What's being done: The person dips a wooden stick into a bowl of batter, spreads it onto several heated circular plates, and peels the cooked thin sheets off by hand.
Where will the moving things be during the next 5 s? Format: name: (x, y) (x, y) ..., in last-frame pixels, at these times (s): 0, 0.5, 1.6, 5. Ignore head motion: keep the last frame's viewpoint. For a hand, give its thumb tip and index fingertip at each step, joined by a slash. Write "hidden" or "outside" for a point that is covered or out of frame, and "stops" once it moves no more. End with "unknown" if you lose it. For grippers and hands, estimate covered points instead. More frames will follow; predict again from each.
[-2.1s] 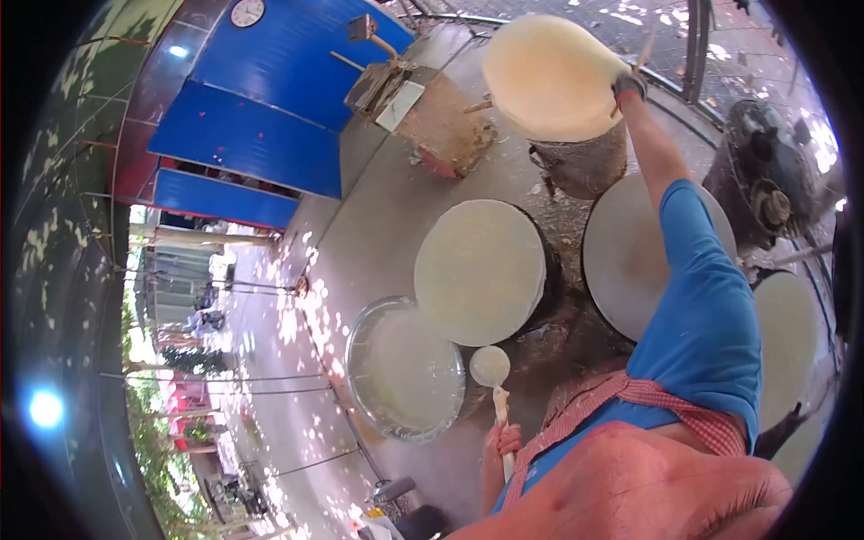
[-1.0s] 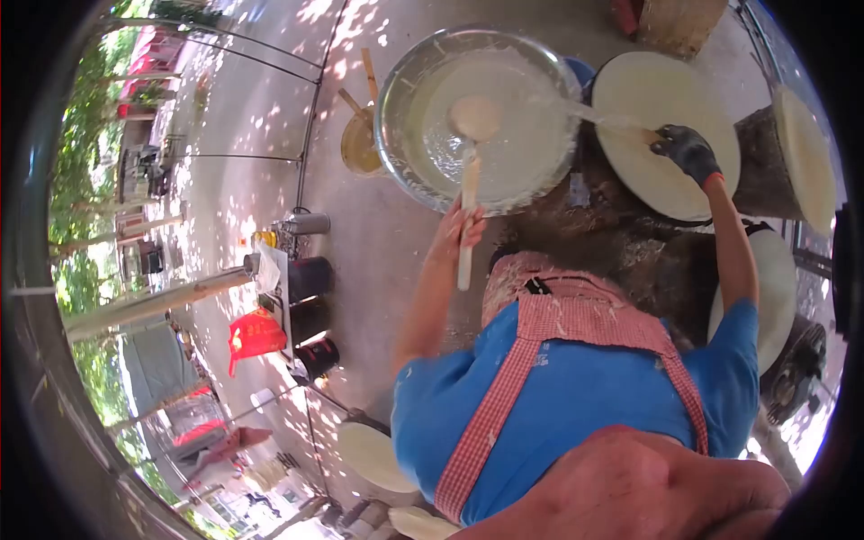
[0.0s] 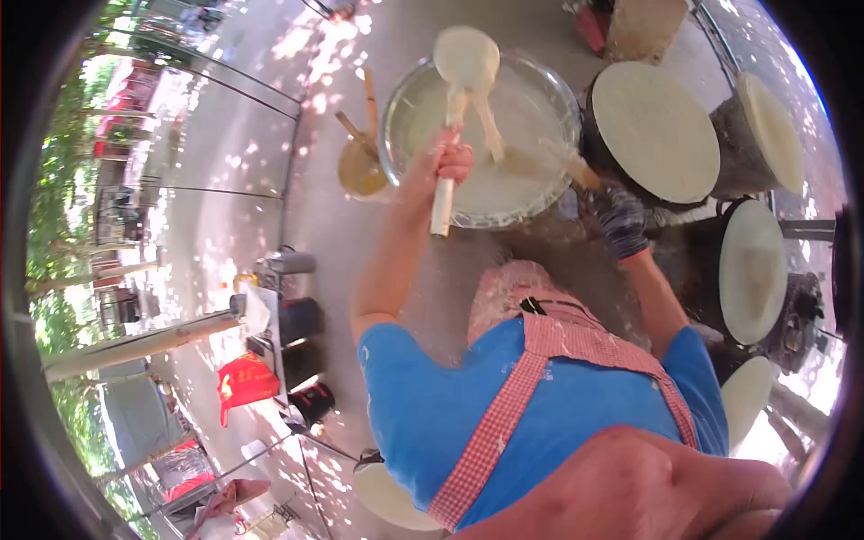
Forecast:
metal ladle with pale handle: (455, 115) (435, 136) (777, 291) (645, 255)
long flat wooden-handled spreader: (567, 159) (539, 152) (781, 341) (745, 278)
left hand: (457, 128)/(453, 134) (427, 146)/(421, 161) (772, 298)/(775, 291) (628, 296)/(632, 262)
right hand: (594, 195)/(602, 182) (595, 215)/(596, 208) (740, 387)/(749, 384) (757, 330)/(754, 330)

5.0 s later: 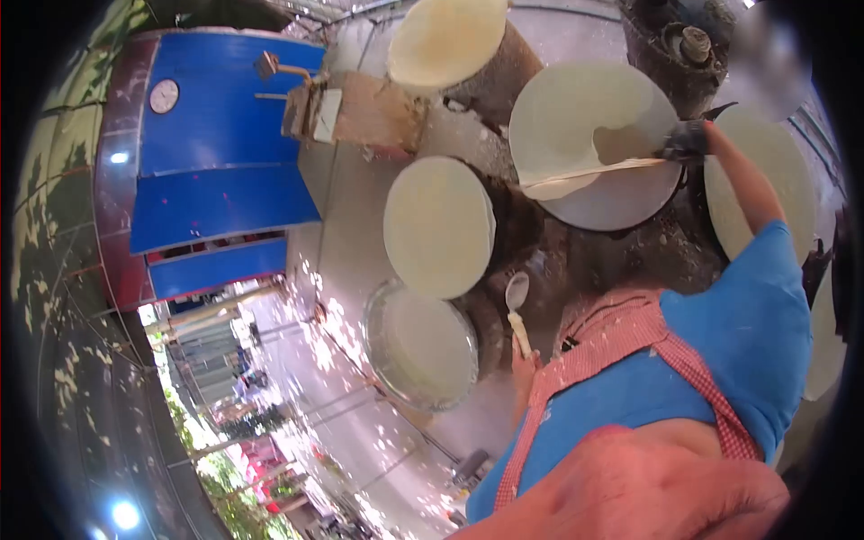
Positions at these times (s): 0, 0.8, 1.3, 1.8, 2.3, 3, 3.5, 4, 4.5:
metal ladle with pale handle: (517, 320) (498, 344) (461, 384) (498, 362) (531, 339) (505, 337) (500, 321) (539, 227) (553, 301)
long flat wooden-handled spreader: (594, 170) (667, 230) (628, 247) (586, 243) (670, 215) (654, 197) (622, 159) (678, 218) (611, 255)
left hand: (536, 357)/(515, 338) (505, 371)/(495, 348) (458, 412)/(464, 418) (490, 390)/(490, 399) (526, 362)/(524, 377) (501, 355)/(499, 367) (496, 333)/(492, 343) (550, 231)/(551, 238) (549, 303)/(548, 311)
right hand: (667, 155)/(667, 160) (682, 334)/(683, 330) (626, 300)/(630, 292) (616, 280)/(622, 271) (682, 253)/(680, 242) (659, 242)/(664, 235) (666, 211)/(665, 202) (686, 263)/(689, 252) (640, 338)/(650, 324)

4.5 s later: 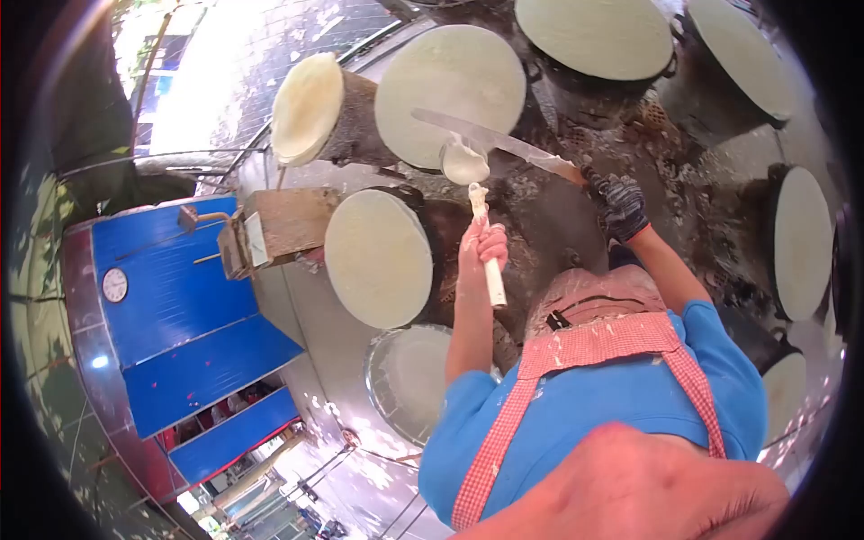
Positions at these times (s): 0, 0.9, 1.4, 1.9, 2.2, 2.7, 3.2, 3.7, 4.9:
metal ladle with pale handle: (479, 209) (744, 306) (759, 342) (738, 388) (727, 385) (739, 385) (750, 371) (779, 297) (794, 291)
long flat wooden-handled spreader: (502, 143) (767, 402) (690, 450) (739, 413) (738, 396) hidden hidden hidden hidden
thin round cooked pancake: hidden (765, 417) (765, 417) (765, 417) (767, 422) (786, 435) hidden hidden hidden
left hand: (479, 215)/(483, 220) (735, 302)/(741, 315) (757, 337)/(754, 335) (728, 385)/(731, 399) (717, 385)/(722, 395) (730, 383)/(735, 394) (741, 370)/(745, 379) (773, 297)/(769, 302) (788, 299)/(787, 309)
right hand: (593, 188)/(588, 167) (727, 427)/(728, 431) (642, 469)/(641, 477) (712, 461)/(724, 462) (733, 450)/(739, 445) (778, 478)/(781, 478) unknown

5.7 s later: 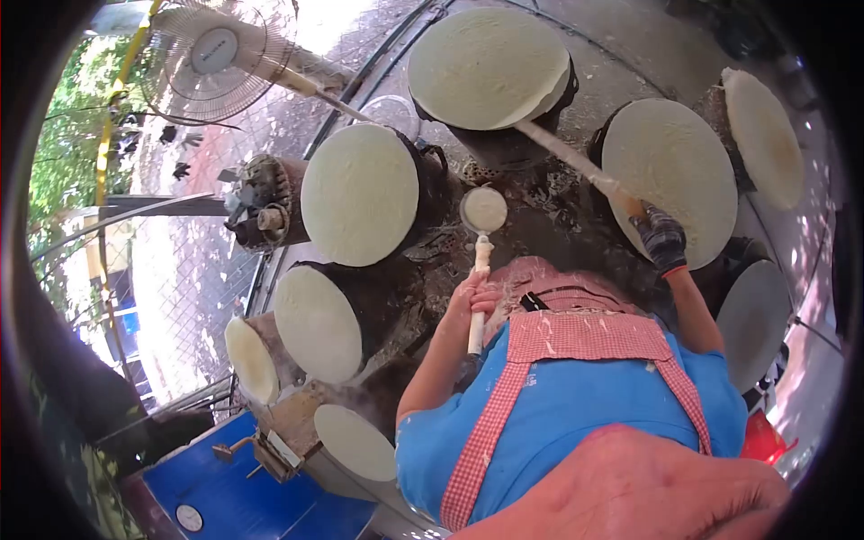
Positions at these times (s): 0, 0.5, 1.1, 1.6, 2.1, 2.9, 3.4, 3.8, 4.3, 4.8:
metal ladle with pale handle: (482, 256) (457, 252) (455, 243) (453, 234) (502, 218) (614, 234) (505, 320) (473, 438) (495, 472) (496, 456)
long flat wooden-handled spreader: (574, 161) (457, 154) (407, 22) outside hidden hidden (652, 105) (428, 334) (460, 453) (469, 449)
thin round cooked pancake: (489, 67) (485, 68) (478, 44) outside outside (736, 100) stops
left hand: (484, 269)/(482, 279) (460, 267)/(460, 270) (457, 257)/(454, 262) (455, 248)/(452, 252) (500, 236)/(494, 245) (604, 250)/(599, 268) (513, 325)/(511, 325) (483, 435)/(480, 433) (504, 467)/(503, 467) (496, 453)/(498, 453)
right hand: (639, 216)/(647, 201) (537, 140)/(523, 122) (500, 24)/(504, 17) outside outside (791, 199)/(788, 208) (670, 126)/(665, 118) (457, 291)/(451, 286) (449, 438)/(442, 436) (468, 438)/(461, 430)

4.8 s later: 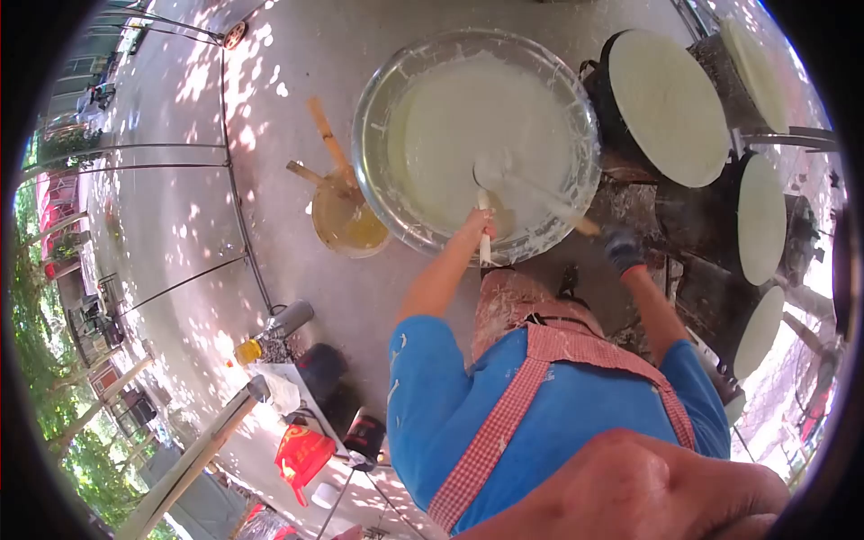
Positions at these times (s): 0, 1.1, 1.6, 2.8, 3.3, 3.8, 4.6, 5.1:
metal ladle with pale handle: (483, 205) (663, 301) (722, 384) (751, 440) (745, 399) (744, 397) (746, 392) (747, 389)
long flat wooden-handled spreader: (547, 200) (667, 253) (683, 395) (705, 452) (718, 452) (700, 453) (718, 424) (719, 413)
left hand: (491, 211)/(486, 210) (632, 329)/(622, 351) (718, 382)/(718, 387) (745, 430)/(753, 437) (743, 385)/(748, 392) (740, 388)/(745, 391) (738, 397)/(746, 387) (737, 398)/(747, 384)
right hand: (592, 241)/(602, 234) (677, 337)/(675, 329) (648, 436)/(645, 433) (699, 453)/(695, 450) (711, 456)/(708, 450) (689, 452)/(688, 451) (687, 446)/(691, 443) (686, 446)/(688, 441)

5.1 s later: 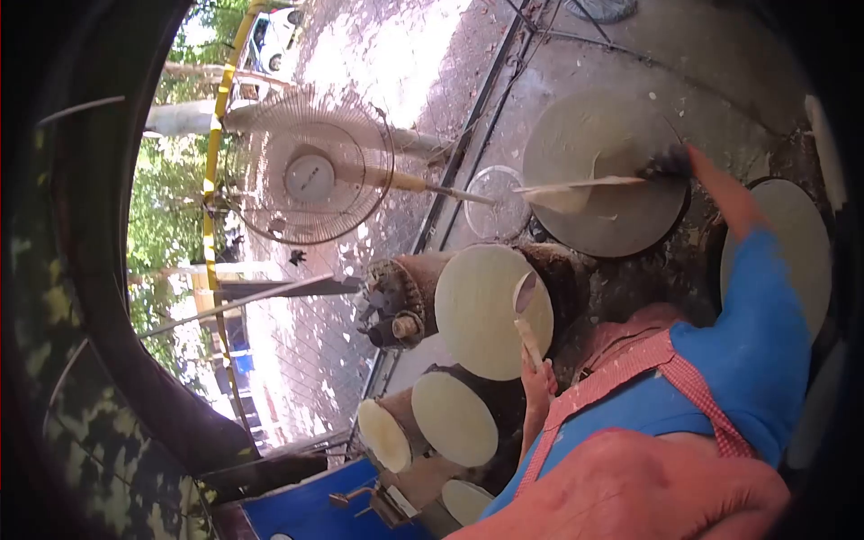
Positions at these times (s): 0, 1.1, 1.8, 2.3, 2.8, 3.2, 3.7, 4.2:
metal ladle with pale handle: (527, 331) (514, 365) (492, 402) (520, 389) (547, 361) (541, 370) (520, 366) (527, 291)
long flat wooden-handled spreader: (581, 185) (680, 227) (634, 266) (612, 270) (685, 201) (614, 200) (665, 215) (676, 205)
left hand: (550, 364)/(526, 345) (531, 394)/(512, 373) (494, 430)/(501, 425) (514, 419)/(517, 429) (539, 390)/(535, 403) (534, 396)/(532, 410) (519, 391)/(515, 399) (531, 304)/(526, 315)
right hand: (661, 167)/(653, 165) (730, 235)/(727, 230) (637, 317)/(643, 308) (656, 309)/(662, 293) (694, 247)/(697, 237) (660, 228)/(662, 221) (682, 252)/(687, 238) (694, 241)/(695, 233)

